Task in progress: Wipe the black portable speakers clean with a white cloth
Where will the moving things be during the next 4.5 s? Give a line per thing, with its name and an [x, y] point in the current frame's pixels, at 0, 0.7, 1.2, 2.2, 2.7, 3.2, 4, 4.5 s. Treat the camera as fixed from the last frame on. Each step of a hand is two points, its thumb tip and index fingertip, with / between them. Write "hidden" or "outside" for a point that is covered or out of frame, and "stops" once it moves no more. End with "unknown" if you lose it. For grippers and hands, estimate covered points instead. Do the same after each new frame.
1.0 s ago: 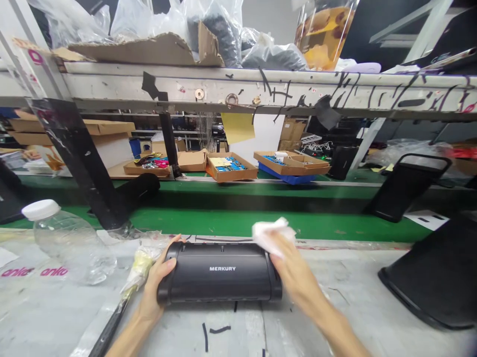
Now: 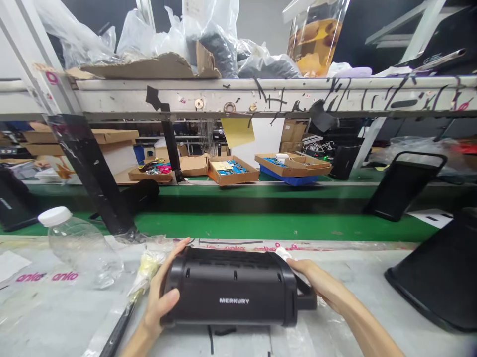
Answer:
black portable speaker: [231, 289] [230, 273] [257, 291] [243, 271] [235, 269] [251, 300] [236, 276] [222, 259]
white cloth: [284, 255] [304, 241] [362, 260] [266, 250] [281, 295] [274, 208] [257, 243] [296, 259]
left hand: [176, 285]/[185, 245] [174, 260]/[178, 254] [185, 278]/[193, 246] [253, 300]/[227, 225] [240, 296]/[205, 227] [249, 312]/[224, 255] [250, 283]/[232, 237] [228, 268]/[192, 221]
right hand: [283, 258]/[285, 275] [306, 252]/[305, 274] [340, 269]/[335, 255] [268, 281]/[253, 231] [288, 312]/[270, 280] [300, 201]/[279, 217] [257, 285]/[235, 251] [298, 227]/[302, 257]

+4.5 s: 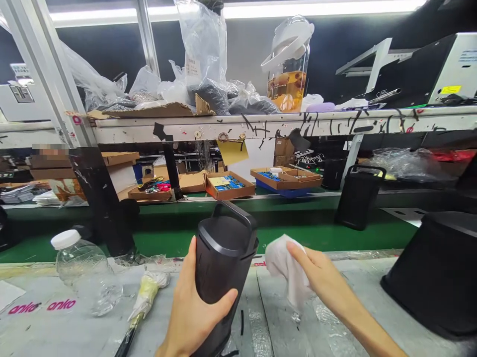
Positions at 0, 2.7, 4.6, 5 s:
black portable speaker: [221, 273] [240, 252] [251, 286] [253, 282]
white cloth: [288, 268] [328, 214] [328, 226] [345, 247]
left hand: [228, 281]/[193, 238] [191, 263]/[202, 259] [182, 270]/[195, 261] unknown
right hand: [287, 238]/[294, 267] [345, 209]/[335, 220] [359, 207]/[352, 231] [343, 210]/[341, 229]

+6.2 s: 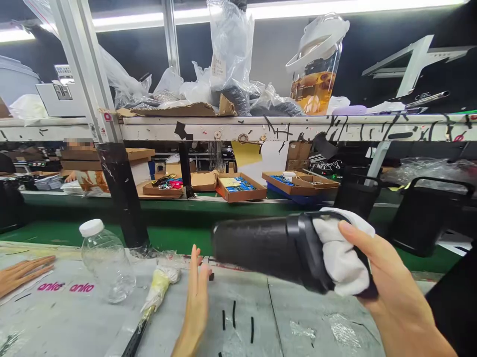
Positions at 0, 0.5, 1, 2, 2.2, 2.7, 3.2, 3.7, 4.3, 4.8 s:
black portable speaker: [279, 250] [257, 215] [242, 222] [234, 225] stops
white cloth: [343, 253] [259, 221] [236, 238] [376, 247] [390, 222] [358, 175] [337, 194] [346, 281] [324, 295] [326, 278]
black portable speaker: [356, 199] [356, 199] [356, 199] [356, 199] [356, 199] [356, 199] [333, 219] [276, 274] [266, 278] [262, 278]
left hand: [204, 265]/[196, 249] [226, 277]/[227, 262] [226, 278]/[230, 268] unknown
right hand: [331, 220]/[330, 229] [249, 224]/[253, 224] [235, 243]/[239, 245] [399, 234]/[390, 231] [398, 200]/[394, 202] [350, 178]/[356, 178] [335, 179]/[335, 182] [332, 249]/[327, 254] [329, 259]/[314, 273] [332, 257]/[324, 267]

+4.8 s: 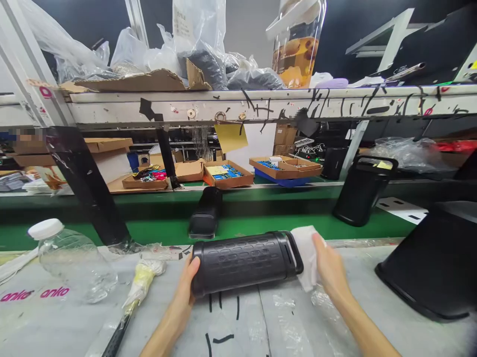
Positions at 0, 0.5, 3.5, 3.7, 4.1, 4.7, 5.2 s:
white cloth: [306, 254] [287, 269] [299, 235] [242, 263] [302, 249] [305, 236] [293, 248]
black portable speaker: [244, 262] [240, 262] [253, 277] [255, 278] [254, 281] [254, 280] [252, 287]
left hand: [199, 258]/[203, 255] [197, 254]/[201, 253] [200, 260]/[206, 252] [200, 262]/[207, 254] [199, 261]/[206, 253] [200, 262]/[207, 252] [197, 289]/[195, 248]
right hand: [311, 235]/[304, 244] [289, 294]/[280, 268] [303, 230]/[298, 235] [231, 293]/[223, 264] [284, 272]/[283, 245] [316, 235]/[310, 250] [296, 252]/[296, 262]

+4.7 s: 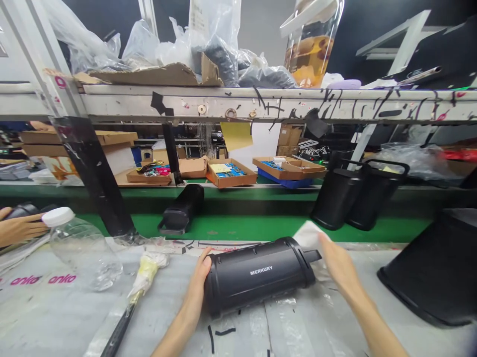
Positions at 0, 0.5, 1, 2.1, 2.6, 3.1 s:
white cloth: [309, 236] [296, 247] [305, 246] [316, 260] [230, 251] [298, 284]
black portable speaker: [257, 276] [255, 283] [248, 268] stops
left hand: [205, 256]/[211, 247] [203, 281]/[200, 242] [196, 257]/[196, 241] stops
right hand: [320, 235]/[313, 250] [300, 251]/[299, 260] [301, 240]/[298, 245] [312, 264]/[305, 241] [232, 266]/[227, 243] [304, 291]/[288, 269]

